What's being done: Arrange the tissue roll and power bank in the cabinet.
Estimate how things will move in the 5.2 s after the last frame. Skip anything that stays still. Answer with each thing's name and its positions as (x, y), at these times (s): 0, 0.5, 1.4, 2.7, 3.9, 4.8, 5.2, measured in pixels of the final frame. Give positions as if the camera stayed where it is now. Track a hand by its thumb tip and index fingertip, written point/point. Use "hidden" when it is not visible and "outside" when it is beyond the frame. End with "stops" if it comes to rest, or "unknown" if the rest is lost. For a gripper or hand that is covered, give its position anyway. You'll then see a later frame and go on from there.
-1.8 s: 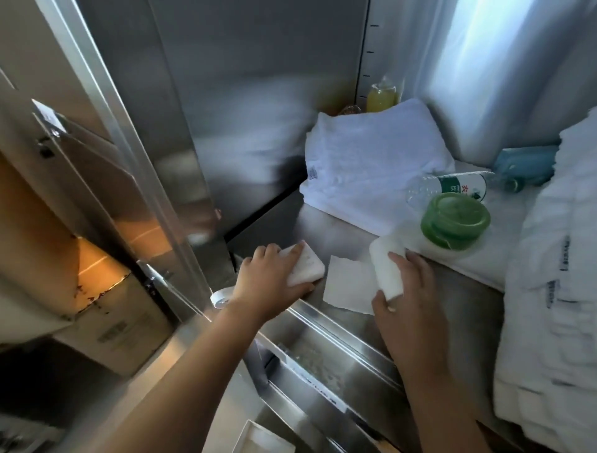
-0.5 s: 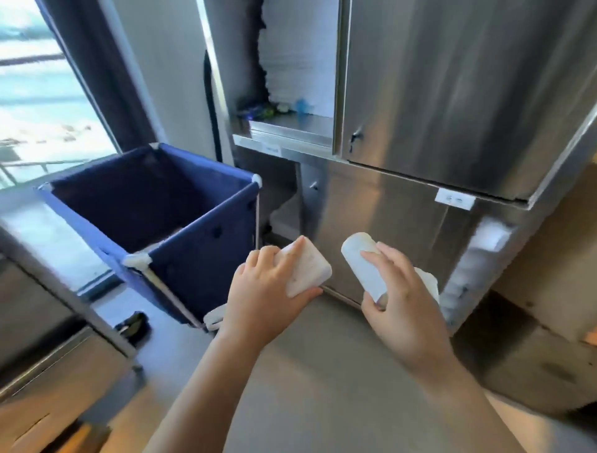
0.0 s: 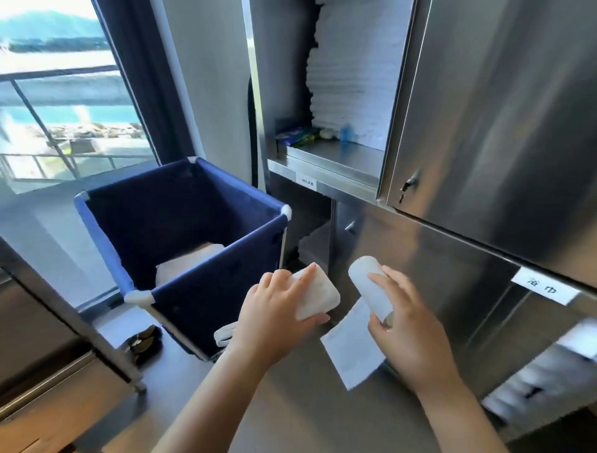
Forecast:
white power bank: (305, 297) (322, 228) (294, 147) (325, 137) (319, 136) stops
white tissue roll: (372, 287) (380, 224) (333, 157) (362, 149) (352, 132) (350, 137) (351, 137)
left hand: (326, 311)/(312, 260) (335, 244)/(325, 209) (306, 164)/(305, 144) (332, 151)/(338, 136) (350, 138)/(354, 120) (351, 138)/(355, 128) (349, 141)/(355, 128)
right hand: (375, 317)/(369, 273) (378, 247)/(377, 217) (329, 173)/(331, 152) (357, 161)/(363, 144) (363, 149)/(372, 137) (371, 144)/(371, 145) (366, 148)/(367, 149)

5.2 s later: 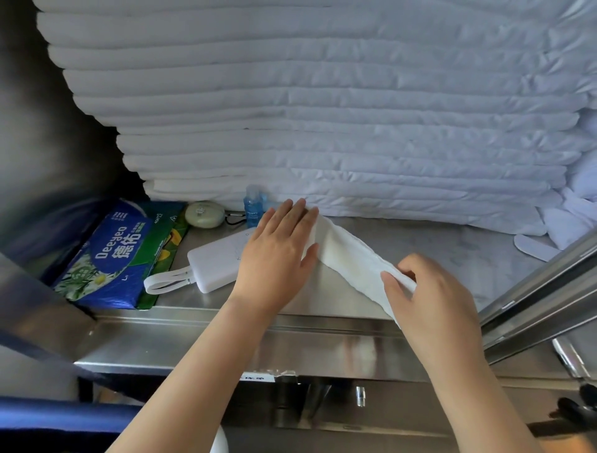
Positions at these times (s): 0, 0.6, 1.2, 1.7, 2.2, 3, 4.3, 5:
white tissue roll: (317, 241) (314, 246) (318, 243) (318, 250) (317, 250) (327, 253) (333, 260) (341, 266)
left hand: (308, 246)/(308, 211) (300, 246)/(308, 213) (315, 251)/(316, 205) (311, 250)/(315, 207) (320, 253)/(307, 213) (326, 256)/(325, 215) (346, 262)/(317, 227) (345, 268)/(344, 221)
right hand: (388, 275)/(401, 284) (365, 307)/(392, 316) (377, 292)/(397, 299) (378, 301)/(399, 308) (371, 298)/(391, 305) (366, 293)/(389, 300) (357, 277)/(369, 283) (359, 272)/(371, 275)

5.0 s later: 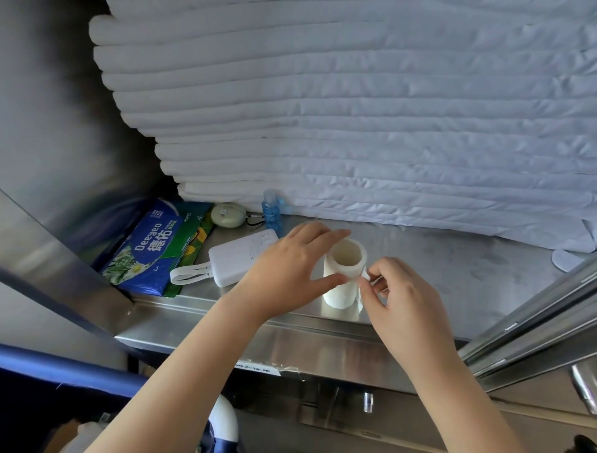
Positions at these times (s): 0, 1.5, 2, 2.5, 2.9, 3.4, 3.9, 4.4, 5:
white power bank: (242, 257) (242, 257) (242, 257) (239, 258) (255, 273) (318, 298) (333, 280) (333, 273) (345, 273)
white tissue roll: (343, 272) (308, 217) (290, 212) stops
left hand: (346, 274)/(349, 229) (280, 276)/(269, 241) (264, 284)/(256, 252) (243, 280)/(233, 245) (265, 299)/(250, 259) (295, 322)/(309, 287) (319, 288)/(330, 266) (340, 298)/(325, 245) (331, 303)/(335, 265)
right hand: (361, 280)/(372, 284) (310, 218)/(319, 200) (288, 213)/(301, 187) (263, 276)/(254, 240) (278, 293)/(274, 256) (333, 325)/(331, 297) (352, 296)/(350, 271) (339, 300)/(341, 254) (355, 296)/(351, 265)

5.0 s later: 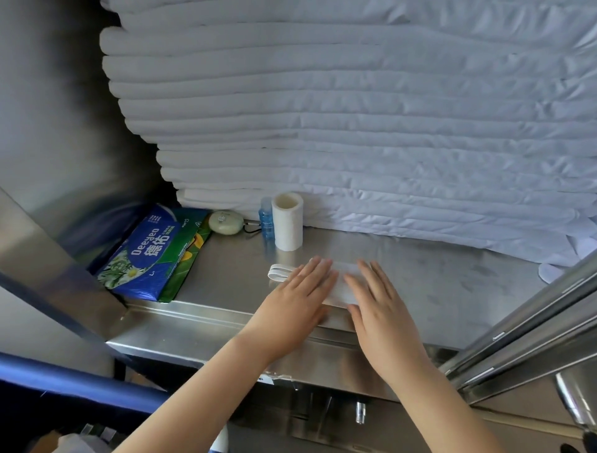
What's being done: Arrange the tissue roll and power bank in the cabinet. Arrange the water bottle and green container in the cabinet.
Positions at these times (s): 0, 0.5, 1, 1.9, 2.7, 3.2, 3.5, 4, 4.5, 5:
white power bank: (340, 282) (359, 271) (362, 241) (365, 242) (365, 242) hidden hidden hidden hidden hidden
left hand: (326, 311)/(331, 273) (346, 325)/(345, 278) (349, 279)/(349, 246) (331, 303)/(327, 265) outside/(401, 416) unknown
right hand: (350, 305)/(346, 274) (368, 312)/(364, 284) (369, 262)/(365, 245) (349, 302)/(361, 272) outside unknown

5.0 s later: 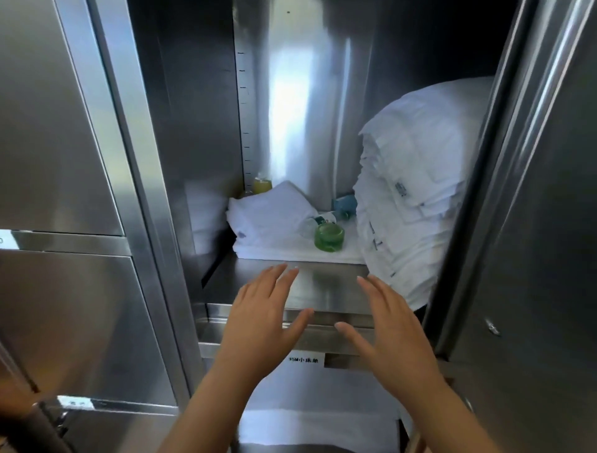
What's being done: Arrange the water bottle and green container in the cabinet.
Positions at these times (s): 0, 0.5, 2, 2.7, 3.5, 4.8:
water bottle with green cap: (323, 220) (323, 220) (316, 222) (308, 230) (140, 420) hidden
round green container: (328, 236) (328, 236) (329, 233) (328, 236) (214, 389) hidden
left hand: (310, 308)/(295, 267) (311, 259)/(299, 233) (304, 246)/(309, 224) (306, 248)/(296, 229) outside/(96, 451) unknown
right hand: (340, 321)/(358, 273) (335, 263)/(348, 234) (318, 250)/(324, 234) (315, 251)/(323, 230) (186, 430)/(185, 364) unknown

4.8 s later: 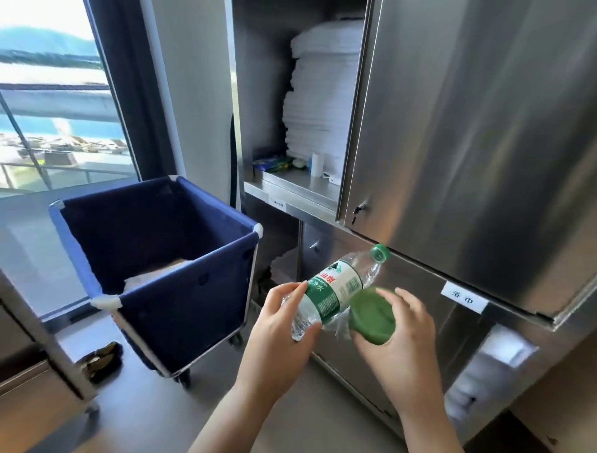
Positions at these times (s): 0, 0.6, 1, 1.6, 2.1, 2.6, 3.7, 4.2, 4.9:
water bottle with green cap: (332, 290) (244, 210) (252, 185) (291, 158) (305, 158) (306, 155) (311, 155) (336, 139) (368, 167)
round green container: (372, 316) (254, 204) (255, 174) (298, 152) (305, 152) (290, 136) stops
left hand: (317, 324)/(309, 282) (236, 232)/(230, 207) (246, 201)/(242, 182) (284, 171)/(281, 155) (295, 167)/(297, 156) (298, 172)/(295, 155) (299, 184)/(301, 176) (299, 179)/(303, 181) (298, 179)/(303, 182)
right hand: (351, 333)/(374, 292) (257, 235)/(268, 212) (259, 209)/(269, 189) (303, 182)/(313, 169) (313, 183)/(326, 173) (312, 148)/(328, 150) (303, 164)/(315, 155) (328, 148)/(340, 138) (358, 175)/(369, 173)

